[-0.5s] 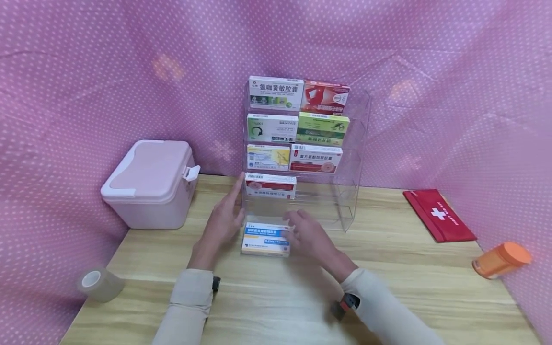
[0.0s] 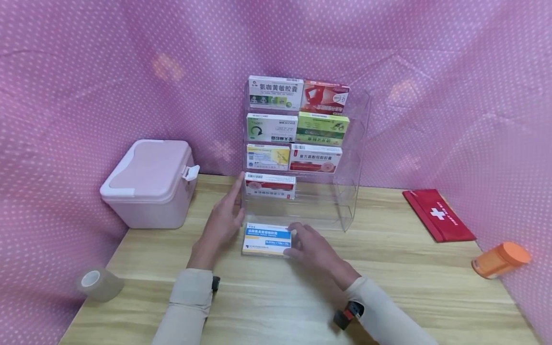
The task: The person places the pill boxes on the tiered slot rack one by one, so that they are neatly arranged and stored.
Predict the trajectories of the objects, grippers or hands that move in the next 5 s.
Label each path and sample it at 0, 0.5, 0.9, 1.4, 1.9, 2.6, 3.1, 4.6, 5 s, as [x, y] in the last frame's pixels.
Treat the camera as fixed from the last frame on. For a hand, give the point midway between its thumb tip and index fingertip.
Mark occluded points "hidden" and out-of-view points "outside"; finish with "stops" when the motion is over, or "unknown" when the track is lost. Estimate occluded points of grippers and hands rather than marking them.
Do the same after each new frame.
blue and white pill box: [267, 240] [282, 253] [284, 261] [287, 260] [291, 256] [306, 238] [321, 220] [330, 175] [324, 178]
right hand: [282, 240] [297, 249] [299, 252] [302, 252] [307, 248] [322, 232] [339, 216] [349, 172] [343, 174]

